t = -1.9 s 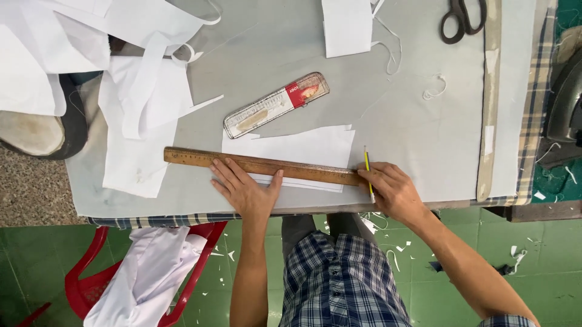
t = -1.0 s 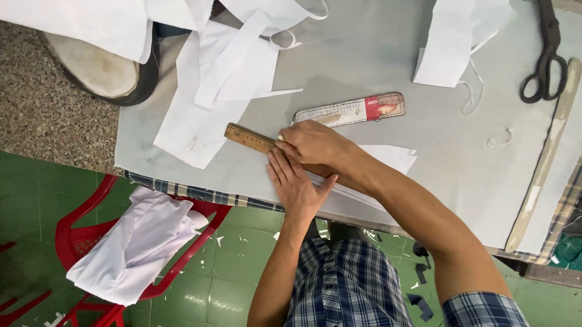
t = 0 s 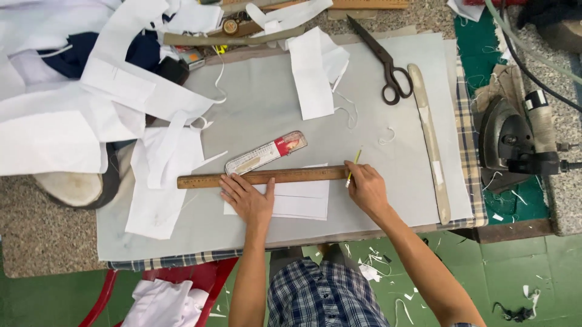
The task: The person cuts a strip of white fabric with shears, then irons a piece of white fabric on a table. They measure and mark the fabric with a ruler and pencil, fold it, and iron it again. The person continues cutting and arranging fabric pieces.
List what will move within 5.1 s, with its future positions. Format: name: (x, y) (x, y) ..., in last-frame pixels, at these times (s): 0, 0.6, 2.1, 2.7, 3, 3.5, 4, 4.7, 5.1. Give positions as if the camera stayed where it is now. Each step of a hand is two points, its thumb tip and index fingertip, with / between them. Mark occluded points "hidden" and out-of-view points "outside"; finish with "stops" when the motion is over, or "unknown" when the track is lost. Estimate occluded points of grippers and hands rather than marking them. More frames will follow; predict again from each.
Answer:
wooden ruler: (268, 177) (280, 147) (272, 113) stops
yellow pencil: (353, 168) (276, 87) stops
white fabric piece with pencil lines: (284, 196) (278, 167) (273, 138) stops
long white fabric strip: (314, 73) (311, 73) (287, 189) (296, 197) (299, 200) (333, 219) (343, 191) (296, 201) (270, 207)
steam iron: (514, 136) (514, 136) (514, 136) (514, 136) (514, 136) (514, 136) (506, 131) (484, 164) (354, 205)
left hand: (274, 180)/(232, 174) (277, 147)/(241, 136) (206, 182)/(204, 178) (213, 194)/(210, 193) (214, 194)/(199, 191) (354, 187)/(351, 181) (279, 185)/(268, 176) (327, 223)/(315, 199) (322, 223)/(307, 200)
right hand: (353, 177)/(346, 166) (313, 107)/(332, 94) (352, 181)/(360, 169) (377, 192)/(376, 177) (374, 192)/(375, 180) (389, 177)/(392, 178) (517, 155)/(551, 134) (483, 158)/(506, 150) (338, 206)/(348, 192)

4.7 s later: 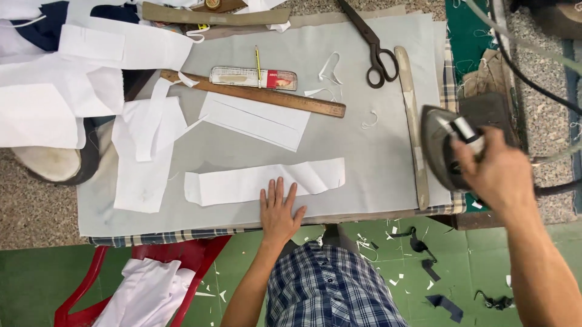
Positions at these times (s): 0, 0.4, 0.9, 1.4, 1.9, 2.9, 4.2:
long white fabric strip: (266, 181) (237, 186) (201, 194) (201, 194) (201, 194) (255, 182) (269, 182)
steam iron: (464, 150) (324, 191) (277, 188) (198, 190) (173, 196) (329, 184) (504, 120)
left hand: (305, 205)/(295, 182) (300, 206)/(286, 182) (236, 209)/(220, 191) (193, 228)/(174, 212) (165, 240)/(143, 222) (220, 190)/(199, 171) (322, 218)/(315, 202)
right hand: (457, 142)/(481, 135) (313, 188)/(325, 175) (263, 192)/(276, 176) (180, 194)/(197, 179) (156, 202)/(170, 187) (313, 170)/(330, 171) (442, 149)/(466, 130)

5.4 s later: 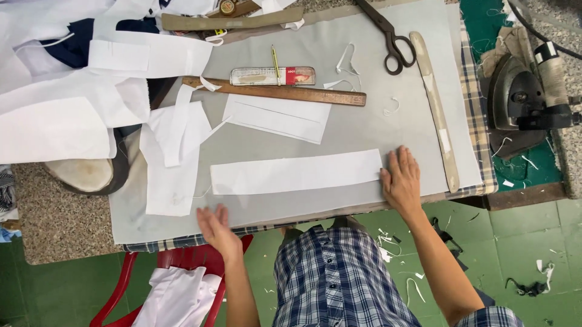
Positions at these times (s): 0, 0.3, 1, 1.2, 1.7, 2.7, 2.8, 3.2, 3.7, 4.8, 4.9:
long white fabric strip: (296, 173) (296, 173) (296, 173) (296, 172) (310, 149) (302, 147) (302, 147) (302, 147) (339, 119) (328, 146) (325, 150)
wide white fabric piece with thin tail: (174, 159) (174, 159) (174, 159) (174, 159) (174, 159) (215, 171) (230, 167) (291, 158) (373, 145) (412, 145) (412, 145)
white fabric strip with side flap: (150, 55) (150, 55) (150, 55) (150, 55) (150, 55) (150, 55) (150, 55) (150, 55) (150, 55) (231, 120) (224, 121)
left hand: (210, 210)/(200, 206) (262, 208)/(246, 196) (243, 202)/(223, 192) (261, 200)/(244, 185) (295, 187)/(276, 167) (217, 165)/(202, 145) (205, 155)/(205, 152) (198, 163)/(186, 159) (300, 193)/(286, 178) (250, 150)/(272, 142) (255, 148)/(263, 148)
right hand: (382, 167)/(388, 152) (383, 169)/(390, 157) (361, 174)/(387, 159) (360, 174)/(384, 165) (387, 122)/(396, 117) (241, 179)/(247, 165) (258, 168)/(264, 161) (356, 150)/(360, 146) (434, 111)/(438, 105) (314, 198)/(328, 200) (311, 197)/(325, 200)

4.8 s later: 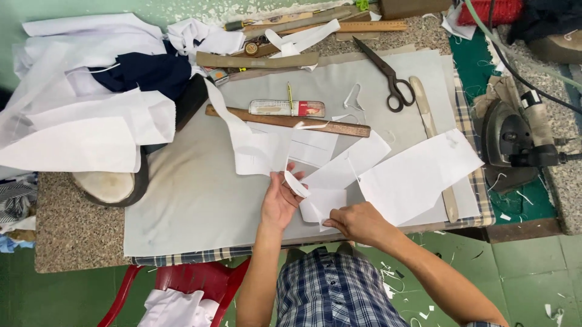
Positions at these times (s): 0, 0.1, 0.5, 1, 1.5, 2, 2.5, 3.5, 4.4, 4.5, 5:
long white fabric strip: (341, 173) (339, 176) (340, 165) (330, 177) (337, 174) (343, 171) (343, 171) (297, 189) (153, 115) stops
black tailor shears: (389, 75) (389, 75) (389, 75) (389, 75) (389, 71) (399, 90) (348, 209) (405, 114) stops
wide white fabric piece with thin tail: (421, 175) (421, 175) (421, 175) (406, 73) (175, 169) (175, 169) (175, 169) (175, 169) (36, 183) (17, 159) (186, 141)
white fabric strip with side flap: (253, 145) (246, 145) (236, 146) (242, 154) (259, 152) (260, 150) (269, 150) (266, 149) (263, 152) (263, 155) (313, 184)
left hand: (269, 172)/(290, 167) (273, 171)/(281, 172) (250, 147)/(261, 154) (258, 180)/(263, 183) (290, 174)/(297, 177) (309, 190)/(305, 181) (283, 182)/(290, 173) (268, 204)/(246, 189) (86, 212)/(71, 199) (81, 190)/(65, 174) (296, 209)/(300, 198)
right hand: (327, 220)/(339, 223) (323, 219)/(337, 223) (319, 213)/(322, 188) (358, 95)/(352, 87) (383, 109)/(384, 84) (399, 119)/(408, 103) (370, 224)/(352, 235) (397, 138)/(400, 122) (313, 167)/(307, 158) (317, 169)/(307, 161) (361, 182)/(352, 183)

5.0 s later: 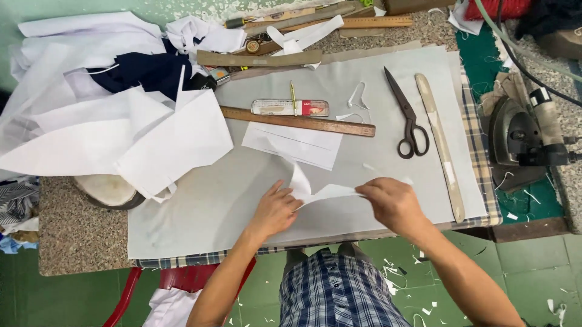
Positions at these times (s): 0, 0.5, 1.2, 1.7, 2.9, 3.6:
white fabric strip with side flap: (318, 191) (300, 207) (311, 193) (273, 164) (267, 183) (265, 188)
left hand: (300, 214)/(304, 203) (211, 191)/(238, 200) (307, 206)/(298, 185) (264, 175)/(255, 166) (330, 205)/(319, 189) (307, 252)/(300, 244)
right hand: (366, 188)/(358, 189) (356, 181)/(357, 178) (395, 191)/(396, 177) (410, 182)/(416, 170) (508, 158)/(546, 142) (536, 107)/(540, 127)

